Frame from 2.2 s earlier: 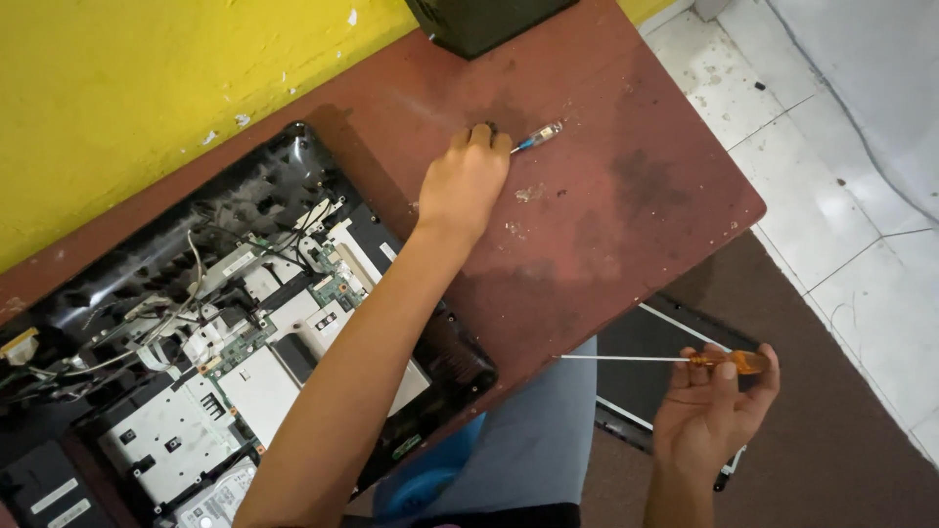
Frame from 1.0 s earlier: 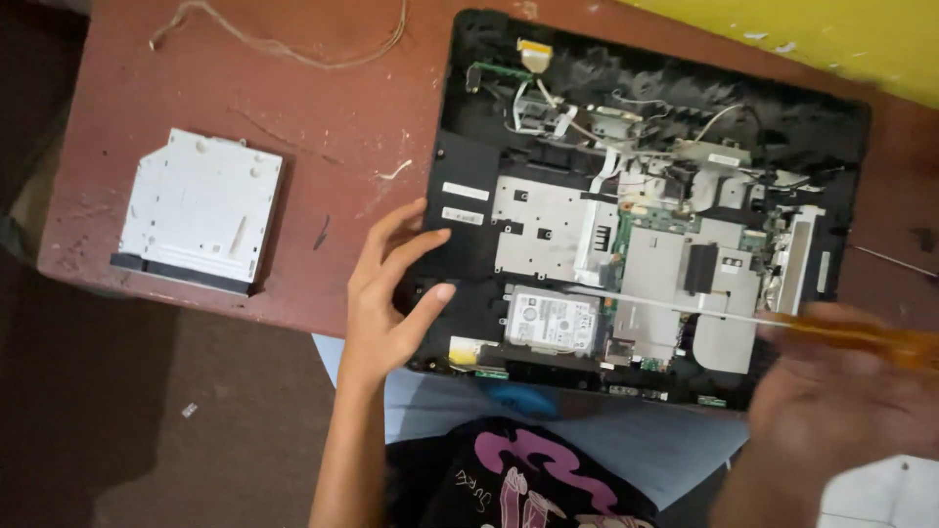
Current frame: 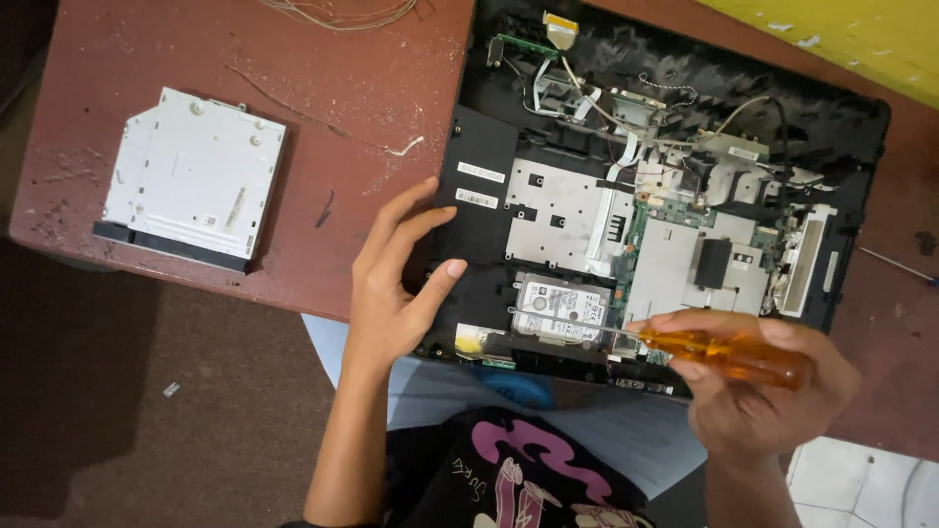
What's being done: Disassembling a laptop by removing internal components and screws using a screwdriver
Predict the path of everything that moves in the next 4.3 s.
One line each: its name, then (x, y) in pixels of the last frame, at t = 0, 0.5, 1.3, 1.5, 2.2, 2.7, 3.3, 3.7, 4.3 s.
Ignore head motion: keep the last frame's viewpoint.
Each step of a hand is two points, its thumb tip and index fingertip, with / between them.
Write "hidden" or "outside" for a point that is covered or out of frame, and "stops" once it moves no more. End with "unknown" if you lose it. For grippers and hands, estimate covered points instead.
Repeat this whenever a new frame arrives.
orange-handled screwdriver: (663, 342) (593, 360) (587, 362) (588, 376) (603, 394) (660, 392) (619, 384) (624, 379) (622, 405)
left hand: (459, 257)/(455, 214) (461, 255)/(454, 213) (452, 254)/(444, 215) (451, 255)/(444, 215) (446, 252)/(441, 220) (419, 238)/(434, 242) (415, 249)/(424, 260) (419, 241)/(427, 250) (423, 240)/(431, 245)
right hand: (685, 352)/(769, 326) (571, 369)/(654, 362) (634, 422)/(627, 369) (649, 401)/(612, 377) (680, 426)/(608, 423) (728, 384)/(643, 395) (682, 406)/(640, 368) (673, 387)/(610, 358) (667, 424)/(631, 394)

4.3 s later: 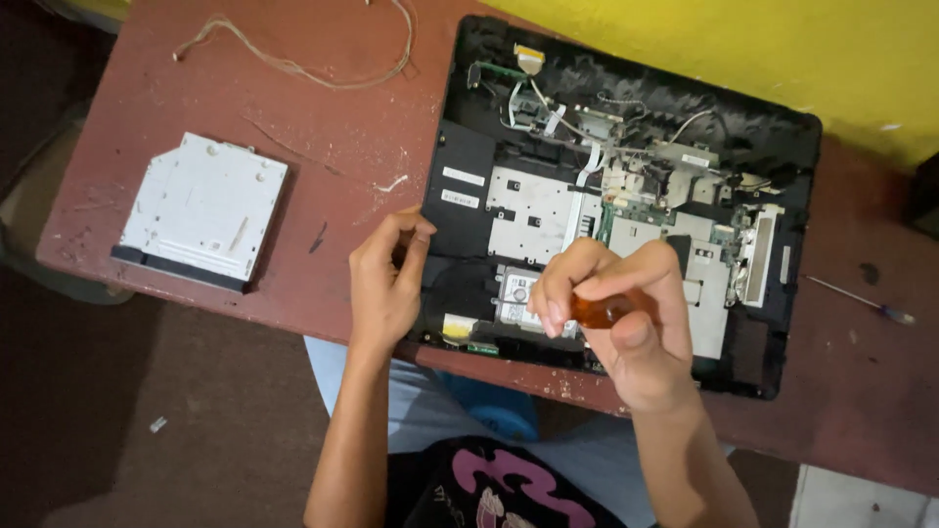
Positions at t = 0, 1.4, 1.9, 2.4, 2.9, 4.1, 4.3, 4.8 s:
right hand: (623, 318)/(594, 302) (640, 319)/(578, 301) (625, 314)/(571, 305) (631, 309)/(582, 308) (629, 310)/(570, 302) (620, 324)/(583, 306) (617, 326)/(568, 287) (643, 315)/(613, 328)

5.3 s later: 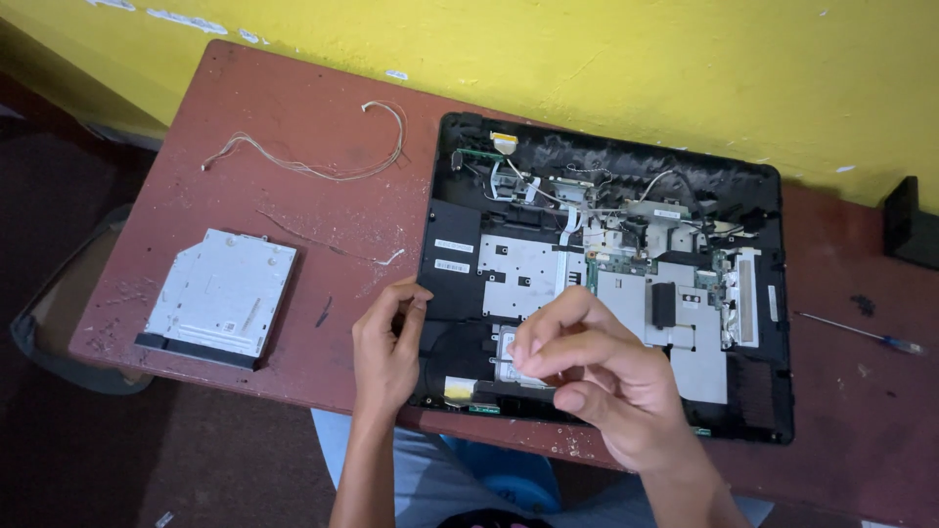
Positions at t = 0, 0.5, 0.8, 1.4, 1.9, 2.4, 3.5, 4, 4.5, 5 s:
orange-handled screwdriver: (558, 375) (554, 373) (557, 381) (567, 388) (570, 391) (559, 377) (550, 374) (561, 383) (549, 396) (542, 382)
right hand: (563, 388)/(530, 368) (578, 365)/(549, 370) (590, 370)/(561, 390) (579, 394)/(563, 396) (583, 396)/(565, 402) (594, 389)/(539, 366) (587, 395)/(557, 389) (593, 382)/(563, 375) (568, 411)/(521, 403) (572, 368)/(519, 370)

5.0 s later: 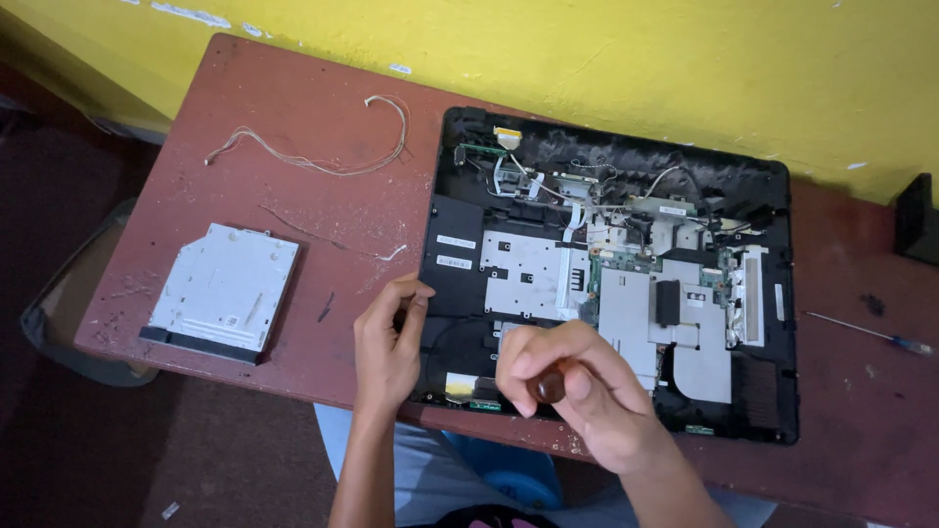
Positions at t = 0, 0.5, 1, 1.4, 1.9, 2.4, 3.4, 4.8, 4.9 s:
orange-handled screwdriver: (543, 384) (539, 374) (547, 393) (558, 415) (566, 386) (559, 399) (559, 394) (565, 398) (569, 400)
left hand: (419, 298)/(431, 298) (418, 300)/(430, 299) (417, 299)/(429, 300) (417, 298)/(429, 298) (418, 299)/(428, 299) (417, 299)/(429, 300) (417, 302)/(430, 301) (436, 353)/(437, 342) (435, 355)/(438, 344)
right hand: (573, 371)/(520, 372) (581, 399)/(533, 392) (573, 389)/(523, 363) (579, 457)/(547, 400) (595, 384)/(540, 382) (585, 384)/(551, 384) (604, 383)/(553, 379) (563, 409)/(538, 383) (578, 415)/(544, 375)

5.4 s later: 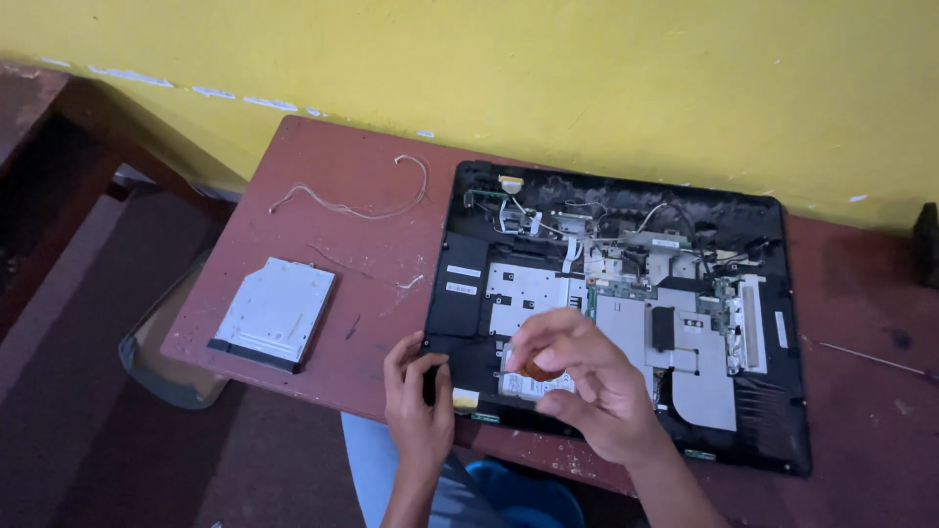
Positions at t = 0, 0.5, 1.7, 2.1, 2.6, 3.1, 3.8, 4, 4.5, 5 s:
orange-handled screwdriver: (534, 368) (522, 345) (513, 356) (526, 353) (527, 363) (528, 374) (536, 358) (532, 374) (536, 365) (545, 358)
left hand: (440, 368)/(446, 360) (442, 363)/(451, 357) (446, 363)/(426, 325) (445, 364)/(429, 326) (444, 367)/(435, 330) (441, 370)/(440, 333) (442, 370)/(444, 337) (441, 370)/(446, 337) (440, 374)/(452, 342) (451, 372)/(437, 338)
right hand: (544, 385)/(537, 362) (536, 364)/(524, 333) (525, 382)/(526, 336) (532, 377)/(546, 329) (526, 388)/(544, 351) (544, 393)/(543, 355) (552, 382)/(561, 347) (536, 393)/(550, 365) (538, 393)/(576, 346) (566, 379)/(597, 342)

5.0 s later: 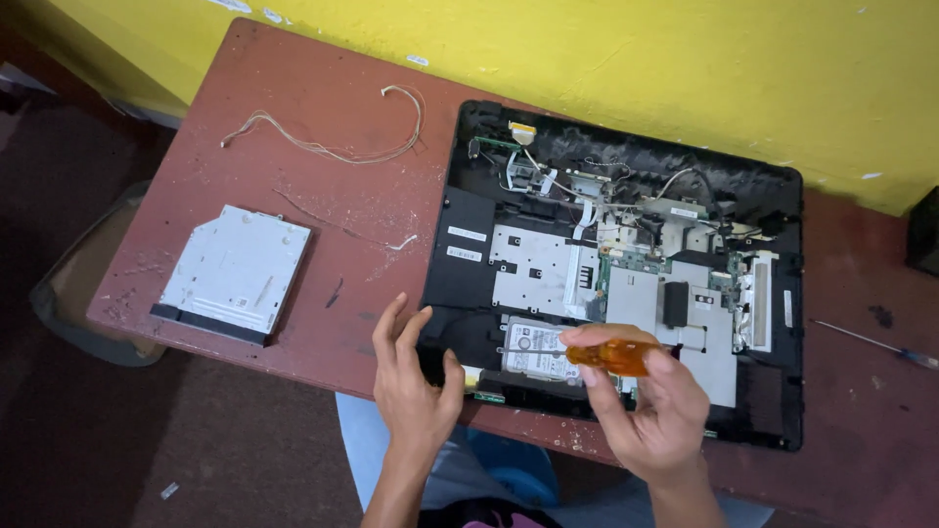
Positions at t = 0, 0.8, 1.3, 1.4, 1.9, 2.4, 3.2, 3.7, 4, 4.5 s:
orange-handled screwdriver: (581, 355) (573, 357) (569, 352) (570, 353) (580, 350) (633, 337) (798, 400) (821, 451) (792, 453) (812, 459)
left hand: (445, 349)/(430, 312) (444, 350)/(430, 315) (444, 350)/(431, 315) (444, 350)/(431, 315) (443, 350)/(430, 315) (442, 349)/(436, 315) (469, 358)/(454, 346) (704, 425)/(696, 401) (702, 421)/(699, 416) (663, 438)/(648, 443)
right hand: (594, 374)/(664, 351) (569, 376)/(640, 346) (571, 369)/(634, 329) (572, 369)/(635, 328) (580, 366)/(654, 323) (646, 342)/(755, 308) (844, 406)/(897, 405) (872, 467)/(911, 465) (838, 470)/(886, 466) (852, 474)/(903, 487)

